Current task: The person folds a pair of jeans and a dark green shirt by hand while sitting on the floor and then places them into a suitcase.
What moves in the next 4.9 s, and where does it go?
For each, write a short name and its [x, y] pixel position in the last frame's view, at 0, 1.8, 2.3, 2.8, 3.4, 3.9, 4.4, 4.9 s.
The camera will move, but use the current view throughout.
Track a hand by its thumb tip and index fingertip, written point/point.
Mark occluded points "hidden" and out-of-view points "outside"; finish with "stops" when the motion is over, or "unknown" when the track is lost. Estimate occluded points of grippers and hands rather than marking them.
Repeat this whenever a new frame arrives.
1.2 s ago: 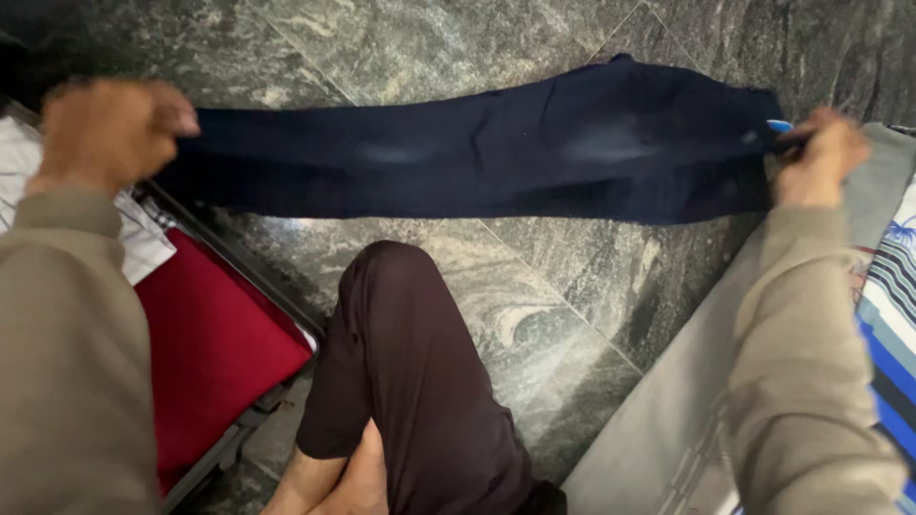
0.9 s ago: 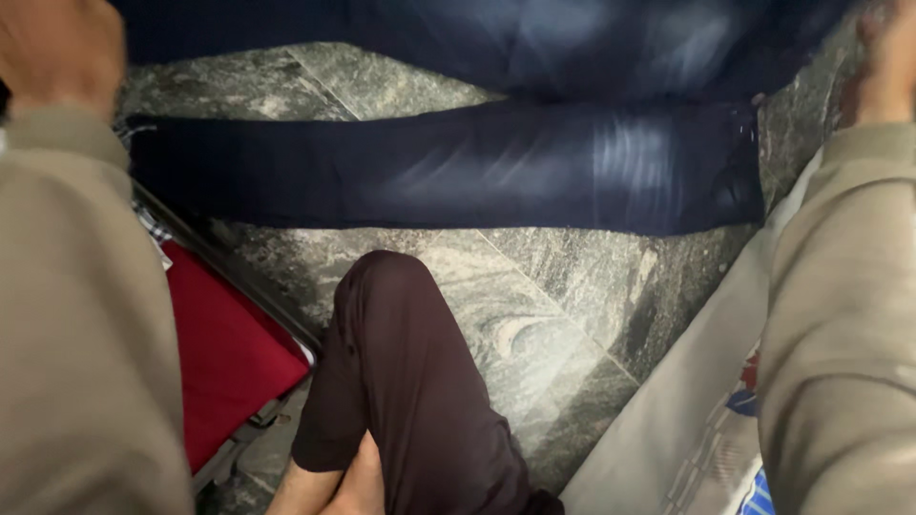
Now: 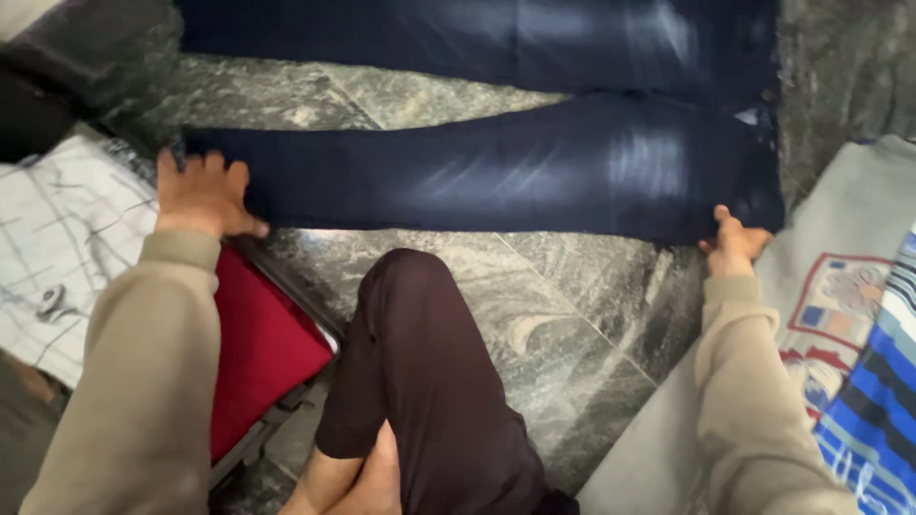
dark navy jeans with blue tag: [515, 122] [486, 93] [475, 123] [486, 137] [539, 131] [541, 134] [545, 132] [540, 141]
right hand: [719, 209]/[761, 214] [609, 138]/[623, 105] [525, 138]/[554, 93] [457, 143]/[479, 103] [385, 91]/[387, 79] [371, 118]/[391, 83] [341, 132]/[350, 86] [350, 106]/[363, 75]

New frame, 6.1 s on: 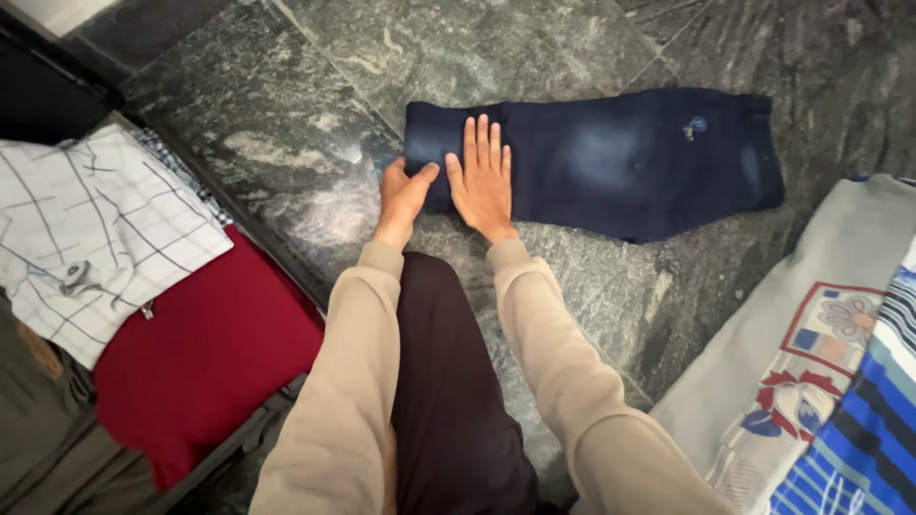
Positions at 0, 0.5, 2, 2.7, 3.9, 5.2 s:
dark navy jeans with blue tag: [594, 162] [571, 186] [547, 172] [628, 150] [577, 172] [615, 301]
left hand: [433, 162]/[423, 155] [489, 170]/[464, 146] [474, 167]/[474, 141] [579, 218]/[577, 166] [582, 194]/[571, 147] [495, 295]/[533, 242]
right hand: [451, 159]/[474, 121] [497, 154]/[476, 149] [530, 139]/[501, 128] [693, 142]/[694, 114] [620, 137]/[648, 104] [595, 320]/[636, 263]

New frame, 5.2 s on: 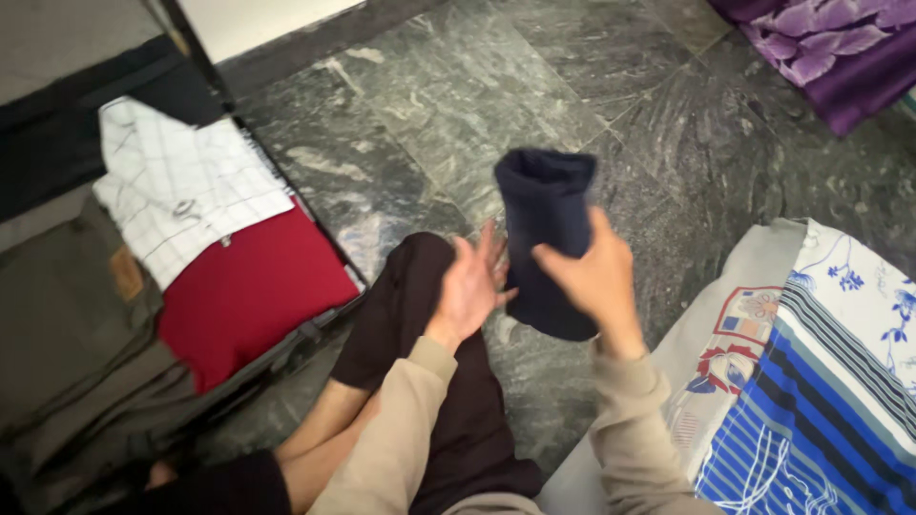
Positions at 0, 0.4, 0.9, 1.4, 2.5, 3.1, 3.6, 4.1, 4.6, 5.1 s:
dark navy jeans with blue tag: [551, 240] [266, 346] [184, 394] outside [55, 429] [47, 447] [68, 441] [85, 448] [82, 441] [82, 441]
left hand: [476, 249]/[502, 229] [255, 323]/[315, 282] [144, 405]/[192, 353] outside [147, 468]/[21, 431] [40, 402]/outside [43, 371]/[30, 377] [55, 379]/[12, 369] [96, 382]/[19, 381] [95, 382]/[23, 378]
right hand: [540, 253]/[562, 216] [323, 427]/[292, 388] [324, 356]/[318, 319] [139, 322]/[86, 275] [129, 447]/[82, 410] [94, 414]/[56, 337] [99, 412]/[69, 336] [106, 402]/[81, 341] [135, 432]/[99, 379] [172, 311]/[147, 311]

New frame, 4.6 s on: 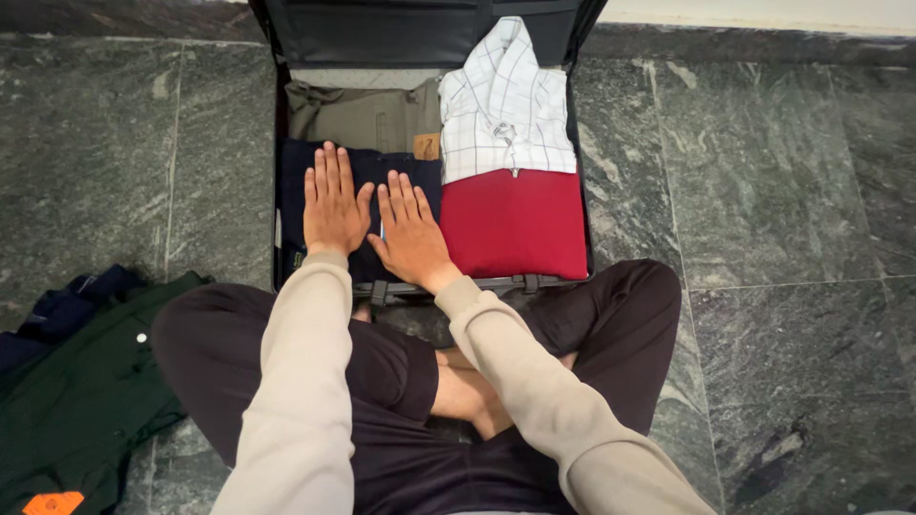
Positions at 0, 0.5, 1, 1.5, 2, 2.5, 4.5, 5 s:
blue jeans with faded white thighs: [64, 308] [64, 308] [64, 308] [64, 308] [64, 308] [64, 308] [258, 367] [672, 267]
left hand: [369, 186]/[338, 151] [370, 186]/[341, 151] [373, 185]/[346, 151] [396, 183]/[368, 147] [428, 206]/[420, 169] [266, 224]/[257, 206] [712, 282]/[758, 246] [511, 302]/[528, 240]
right hand: [370, 237]/[384, 186] [462, 178]/[451, 166] [501, 149]/[500, 146] [520, 165]/[551, 133] [458, 212]/[463, 175] [458, 218]/[463, 182] [462, 273]/[450, 230] [853, 245]/[843, 209]

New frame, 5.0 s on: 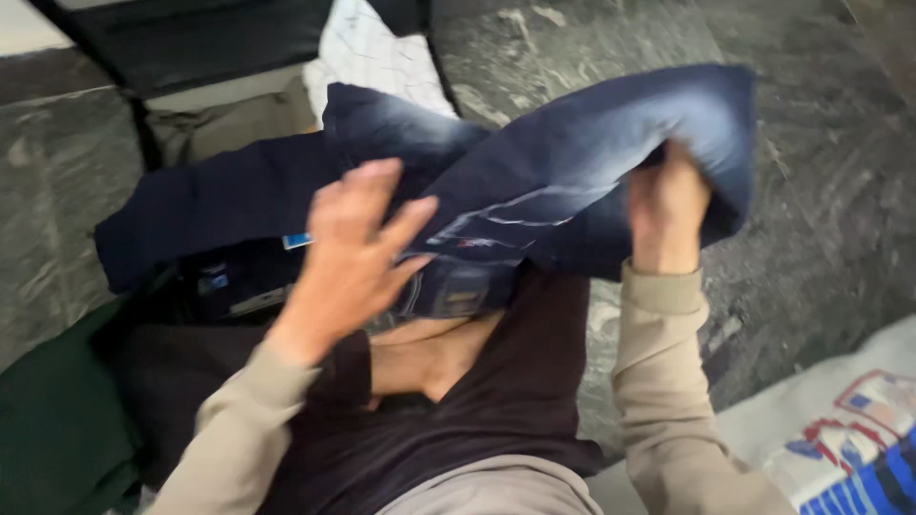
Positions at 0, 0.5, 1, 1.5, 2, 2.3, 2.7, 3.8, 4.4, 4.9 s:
blue jeans with faded white thighs: [544, 179] [553, 179] [491, 182] [514, 162] [534, 199] [536, 209] [644, 207] [673, 191] [677, 203] [690, 210]
left hand: [421, 261]/[411, 195] [201, 224]/[182, 218] [467, 232]/[441, 225] [570, 254]/[560, 240] [656, 345]/[649, 309] [567, 312]/[578, 295] [432, 217]/[429, 193] [549, 116]/[586, 93] [500, 170]/[485, 132] [524, 153]/[516, 162]
right hand: [696, 118]/[682, 89] [759, 123]/[734, 94] [572, 207]/[596, 183] [594, 207]/[613, 210] [729, 256]/[700, 239] [661, 261]/[656, 253] [828, 233]/[856, 203] [722, 265]/[743, 256] [735, 265]/[752, 261] [681, 268]/[689, 247]

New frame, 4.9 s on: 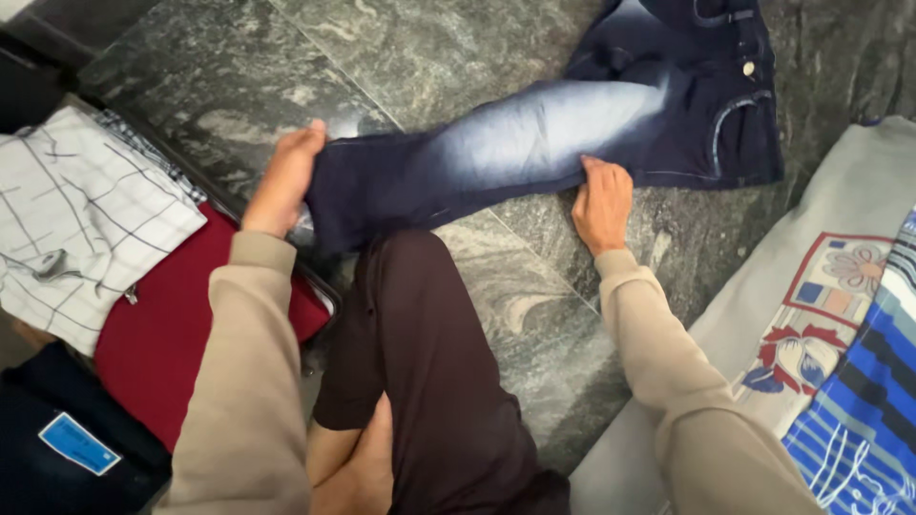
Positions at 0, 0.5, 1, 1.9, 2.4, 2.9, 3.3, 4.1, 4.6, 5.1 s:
blue jeans with faded white thighs: [565, 129] [597, 126] [540, 72] [519, 83] [506, 67] [506, 69] [506, 69] [506, 69] [504, 60] [502, 78]
left hand: [328, 135]/[331, 145] [389, 196]/[368, 168] [272, 58]/outside [331, 163]/[284, 101] [338, 145]/[316, 96] [349, 155]/[329, 116] [350, 150]/[321, 107] [331, 115]/[300, 82] [270, 119]/[201, 98] [166, 61]/[152, 43]
right hand: [587, 182]/[588, 155] [602, 182]/[602, 162] [586, 194]/[591, 169] [534, 153]/[552, 119] [593, 110]/[614, 77] [500, 137]/[526, 95] [455, 135]/[477, 90] [523, 129]/[553, 92] [578, 128]/[615, 98] [542, 148]/[579, 121]

